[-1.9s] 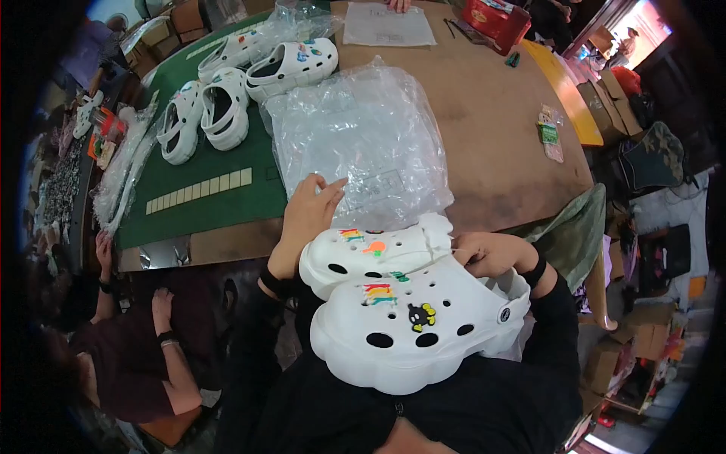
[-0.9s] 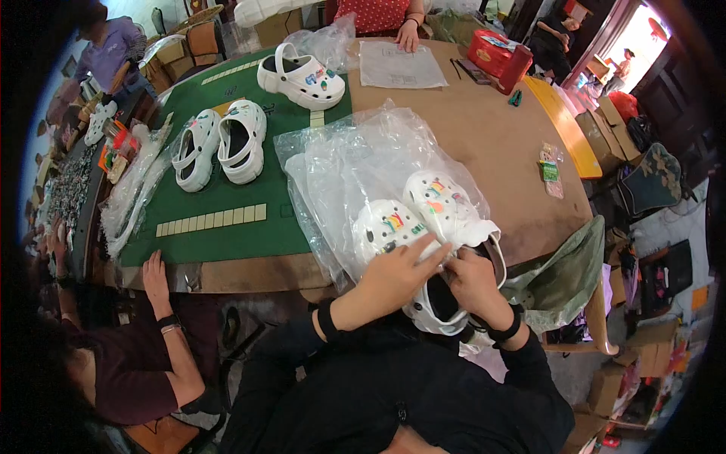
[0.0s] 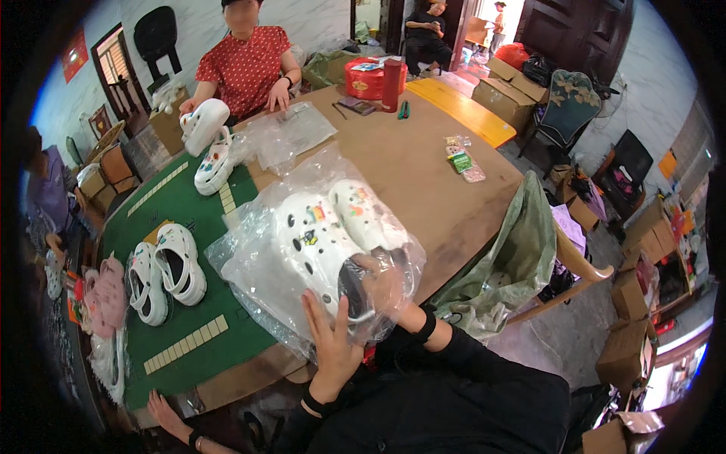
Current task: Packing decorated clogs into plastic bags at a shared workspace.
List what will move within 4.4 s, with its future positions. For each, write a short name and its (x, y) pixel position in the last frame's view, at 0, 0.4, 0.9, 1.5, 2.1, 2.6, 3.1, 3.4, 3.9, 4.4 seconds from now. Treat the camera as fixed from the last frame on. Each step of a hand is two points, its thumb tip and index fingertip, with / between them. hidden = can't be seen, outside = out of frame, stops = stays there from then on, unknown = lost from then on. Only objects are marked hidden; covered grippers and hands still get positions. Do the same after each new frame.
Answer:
pair of white clogs with yellow and orange charms: (338, 241) (345, 243) (351, 234) (374, 225) (410, 179) (396, 187) stops
clear plastic bag: (323, 250) (325, 254) (337, 267) (379, 248) (416, 179) (403, 189) stops
left hand: (362, 327)/(343, 295) (360, 317)/(374, 293) (379, 366)/(387, 340) (338, 331)/(327, 308) (329, 328)/(320, 308) (329, 327)/(319, 306) outside/(281, 428) unknown
right hand: (365, 273)/(354, 259) (364, 283)/(358, 275) (372, 263)/(368, 251) (401, 239)/(396, 232) (419, 176)/(416, 167) (444, 249)/(443, 244) (351, 327)/(335, 312) (343, 333)/(331, 309) (341, 341)/(330, 318) (342, 338)/(332, 316)

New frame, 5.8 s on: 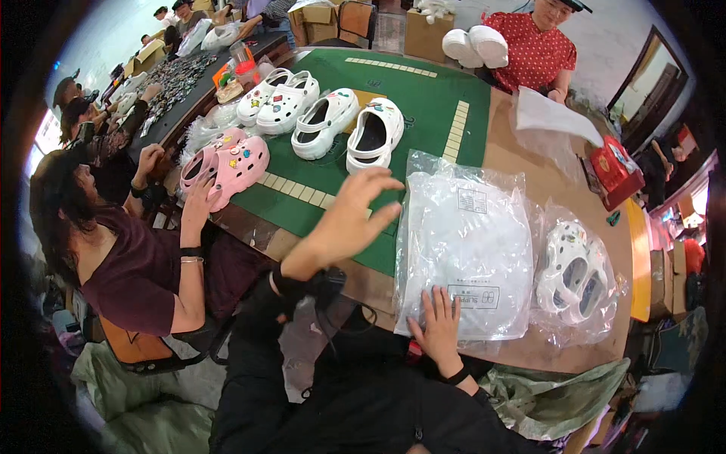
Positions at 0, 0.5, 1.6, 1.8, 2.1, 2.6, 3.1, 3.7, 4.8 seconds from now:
pair of white clogs with pink flower and teal charms: (349, 129) (348, 126) (365, 137) (366, 138) (360, 143) (457, 210) (482, 243) stops
left hand: (394, 210)/(398, 188) (348, 140)/(340, 127) (373, 126)/(360, 124) (371, 127)/(360, 130) (358, 129)/(348, 138) (438, 191)/(432, 199) (467, 320)/(489, 300) (428, 333)/(438, 306) (423, 330)/(427, 297)

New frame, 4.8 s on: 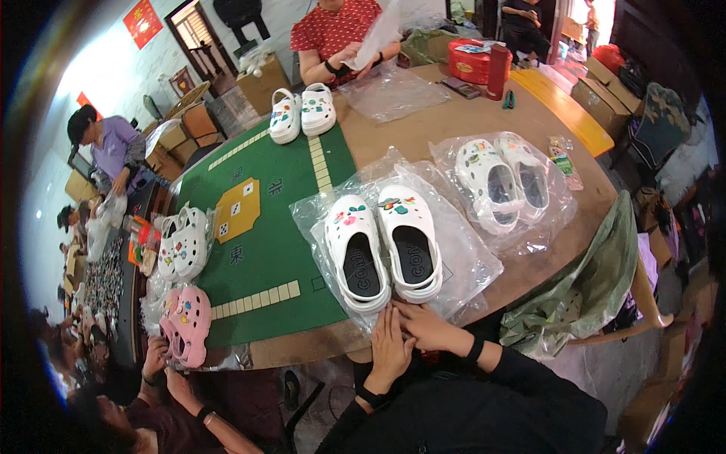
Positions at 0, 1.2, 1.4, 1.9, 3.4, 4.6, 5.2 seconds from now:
pair of white clogs with pink flower and teal charms: (382, 246) (382, 248) (382, 249) (384, 245) (382, 247) (428, 317) (433, 319)
left hand: (416, 335)/(396, 309) (411, 334)/(406, 313) (411, 335)/(406, 315) (412, 333)/(407, 312) (409, 332)/(415, 311) (412, 338)/(404, 312) (403, 323)/(401, 299)
right hand: (402, 332)/(392, 313) (375, 278)/(372, 251) (375, 280)/(372, 254) (377, 276)/(372, 251) (380, 244)/(380, 235) (465, 324)/(446, 313) (470, 326)/(451, 313)

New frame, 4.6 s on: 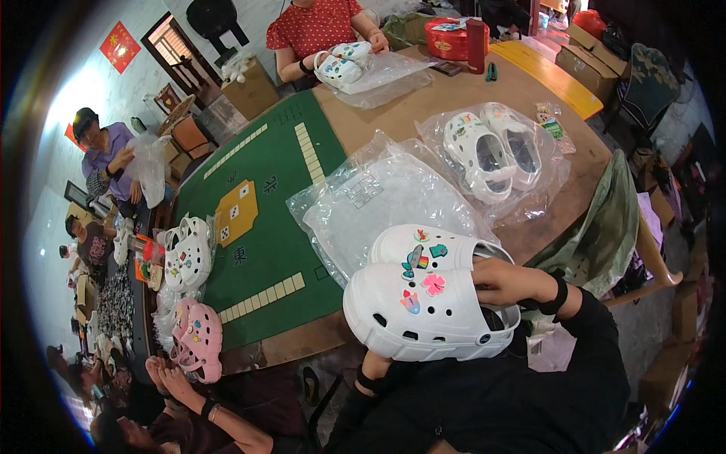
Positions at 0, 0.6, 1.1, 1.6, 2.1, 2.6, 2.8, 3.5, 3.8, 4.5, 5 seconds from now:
pair of white clogs with pink flower and teal charms: (429, 293) (435, 295) (437, 307) (435, 319) (459, 284) (460, 286) (458, 289) (448, 282) (444, 283) (430, 288) (421, 290)
frosted plastic bag with printed label: (383, 208) (383, 208) (383, 208) (383, 208) (344, 233) (336, 245) (328, 254) (346, 249) (367, 233) (366, 235) (368, 240)
left hand: (418, 318)/(407, 293) (407, 304)/(403, 280) (377, 310)/(391, 289) (382, 289)/(357, 263) (385, 304)/(387, 276) (384, 296)/(384, 285) (393, 305)/(399, 290) (411, 306)/(410, 297) (397, 296)/(394, 278) (375, 282)/(372, 270) (410, 308)/(426, 284)
right hand: (469, 297)/(447, 288) (475, 299)/(453, 287) (478, 306)/(458, 302) (467, 313)/(448, 308) (484, 292)/(477, 282) (482, 302)/(479, 292) (477, 299)/(477, 290) (467, 292)/(468, 282) (459, 305)/(456, 297) (438, 317)/(426, 307) (430, 320)/(421, 309)

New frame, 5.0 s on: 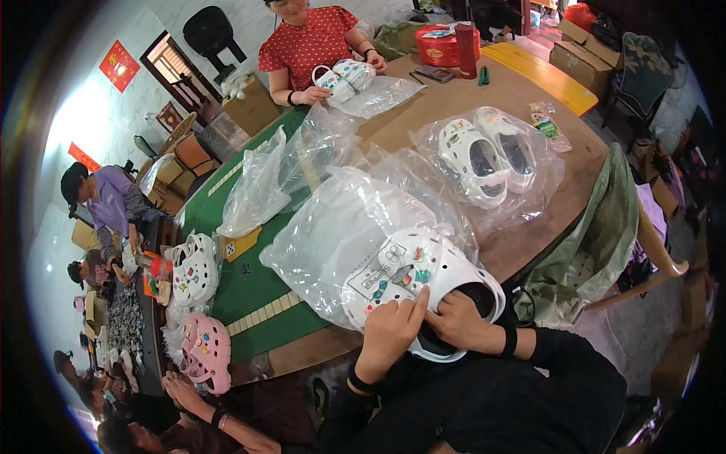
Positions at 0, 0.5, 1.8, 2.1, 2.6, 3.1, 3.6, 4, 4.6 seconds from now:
frosted plastic bag with printed label: (354, 247) (362, 217) (369, 231) (367, 231) (372, 227) stops
left hand: (411, 313)/(425, 289) (390, 314)/(375, 298) (376, 300)/(363, 281) (374, 299)/(364, 283) (382, 316)/(359, 298) (369, 318)/(359, 302) (363, 319)/(359, 308) (366, 306)/(360, 302) (384, 322)/(383, 317)
right hand: (433, 325)/(423, 314) (437, 312)/(433, 300) (426, 306)/(413, 290) (451, 311)/(427, 297) (452, 233)/(439, 216) (451, 247)/(460, 244) (452, 243)/(451, 228) (428, 244)/(425, 227) (449, 251)/(444, 234)

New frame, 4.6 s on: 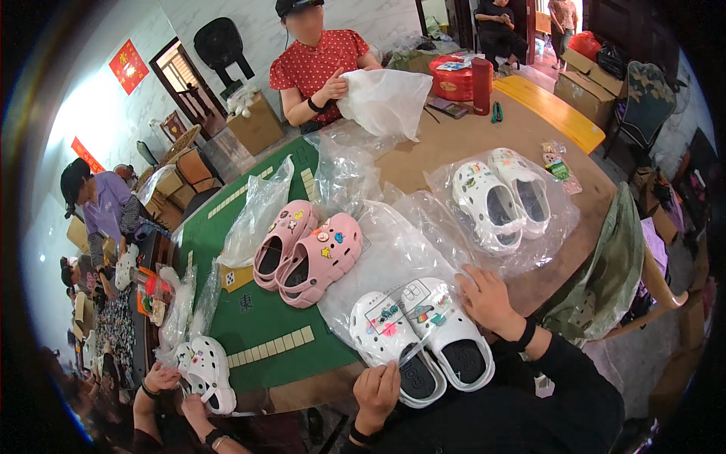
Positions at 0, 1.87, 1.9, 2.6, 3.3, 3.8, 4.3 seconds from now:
pair of white clogs with pink flower and teal charms: (422, 338) (424, 347) (424, 347) (422, 340) (421, 340) (426, 352) (396, 287)
frosted plastic bag with printed label: (391, 278) (395, 294) (395, 294) (394, 288) (398, 287) (403, 300) (399, 289)
left hand: (393, 368)/(393, 364) (389, 386)/(381, 389) (390, 386)/(382, 388) (380, 373)/(386, 367) (376, 367)/(383, 360) (386, 395)/(391, 397) (326, 328)/(350, 340)
right hand: (461, 299)/(458, 283) (480, 317)/(479, 307) (480, 317)/(478, 307) (468, 301)/(473, 295) (467, 299)/(462, 298) (476, 332)/(470, 330) (463, 262)/(456, 280)

